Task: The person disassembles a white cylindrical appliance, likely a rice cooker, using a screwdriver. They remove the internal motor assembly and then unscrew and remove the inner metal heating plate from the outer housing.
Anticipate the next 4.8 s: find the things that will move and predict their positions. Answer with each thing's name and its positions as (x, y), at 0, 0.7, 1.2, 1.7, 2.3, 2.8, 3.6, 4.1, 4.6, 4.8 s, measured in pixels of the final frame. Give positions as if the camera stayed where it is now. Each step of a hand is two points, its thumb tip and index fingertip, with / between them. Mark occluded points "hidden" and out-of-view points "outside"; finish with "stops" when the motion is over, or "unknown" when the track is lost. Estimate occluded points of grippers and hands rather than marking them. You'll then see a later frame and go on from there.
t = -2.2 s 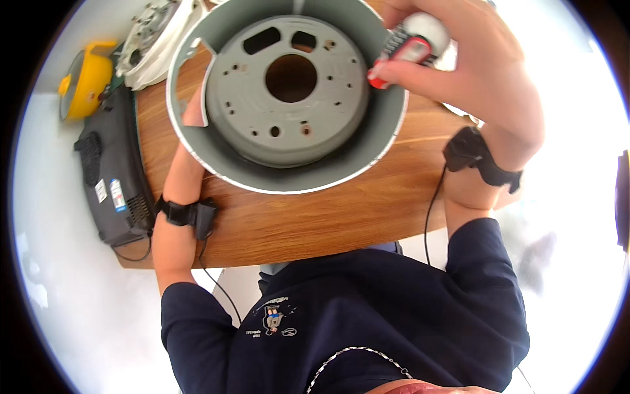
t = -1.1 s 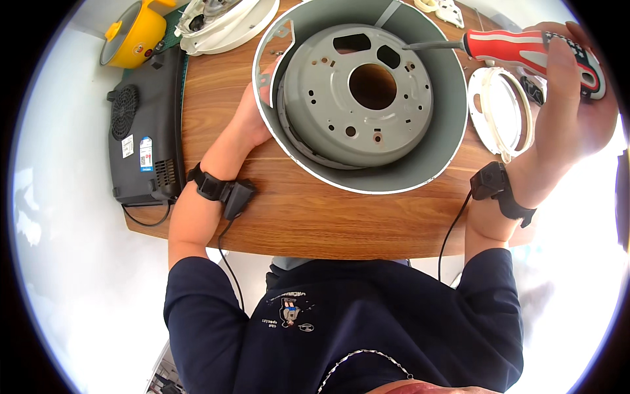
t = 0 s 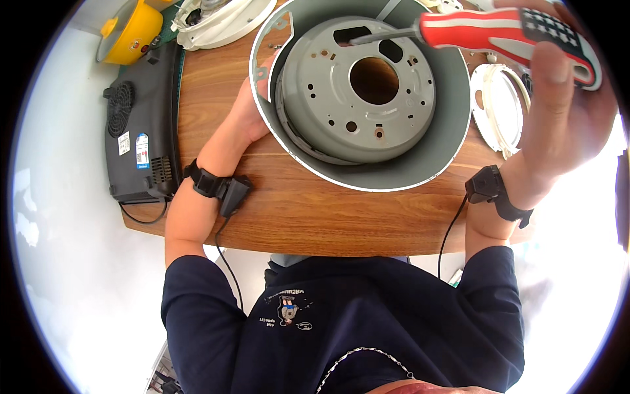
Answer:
white rice cooker housing with gray metal interior: (361, 87) (360, 86) (359, 86) (363, 85) (371, 81) (369, 83) (379, 84) stops
stars-and-stripes screwdriver: (474, 32) (475, 30) (498, 43) (475, 77) (465, 84) (371, 120) (374, 119) (472, 109) (494, 118) (491, 125)
left hand: (280, 57)/(300, 52) (276, 56)/(300, 50) (277, 54)/(297, 49) (282, 55)/(306, 49) (281, 51)/(308, 51) (286, 48)/(314, 51) (293, 42)/(326, 48) (290, 47)/(317, 51) (283, 48)/(310, 53) (283, 50)/(304, 52)

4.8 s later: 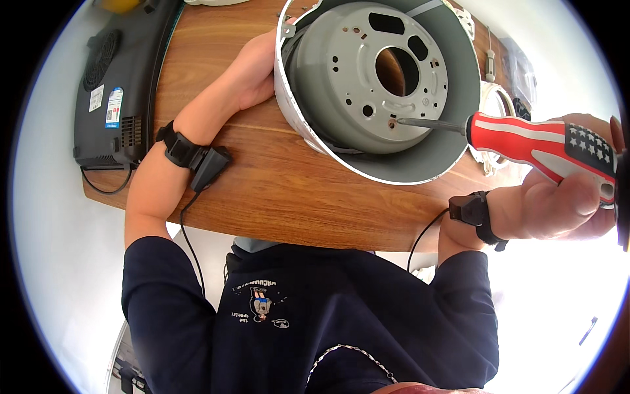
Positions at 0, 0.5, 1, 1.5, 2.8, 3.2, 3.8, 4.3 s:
white rice cooker housing with gray metal interior: (379, 81) (378, 80) (379, 81) (380, 81) (380, 83) (379, 82) (361, 78) (354, 78)
stars-and-stripes screwdriver: (510, 138) (507, 145) (509, 163) (500, 146) (502, 130) (547, 130) (532, 106) (533, 123)
left hand: (295, 22)/(314, 29) (295, 24)/(315, 30) (298, 22)/(316, 25) (290, 30)/(311, 30) (302, 19)/(323, 26) (299, 26)/(316, 29) (287, 27)/(305, 26) (285, 26)/(302, 24)

